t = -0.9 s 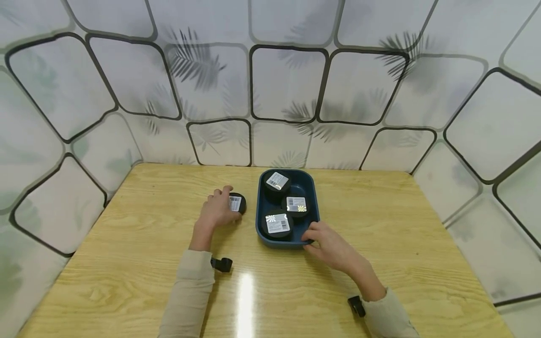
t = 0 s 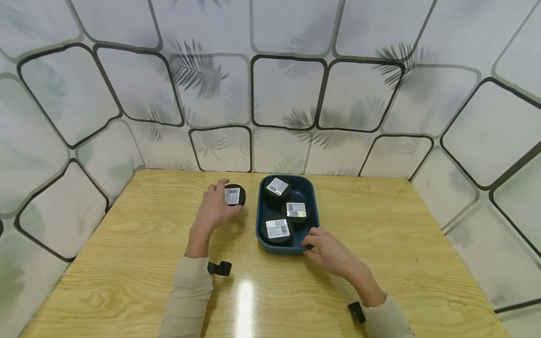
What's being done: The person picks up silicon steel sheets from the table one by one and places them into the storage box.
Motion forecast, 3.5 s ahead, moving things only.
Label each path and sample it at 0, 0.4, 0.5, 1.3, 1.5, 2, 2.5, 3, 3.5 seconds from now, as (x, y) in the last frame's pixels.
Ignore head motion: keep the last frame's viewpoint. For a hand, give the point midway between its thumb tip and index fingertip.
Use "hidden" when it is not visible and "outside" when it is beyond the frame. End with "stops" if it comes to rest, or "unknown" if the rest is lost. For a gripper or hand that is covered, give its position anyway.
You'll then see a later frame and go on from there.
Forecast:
black round silicon steel sheet pack with white label: (233, 196) (237, 191) (240, 191) (276, 200) (280, 201) (291, 201) (297, 205) (299, 207) hidden
left hand: (235, 193) (239, 188) (241, 188) (277, 197) (282, 197) (294, 197) (300, 202) (302, 205) unknown

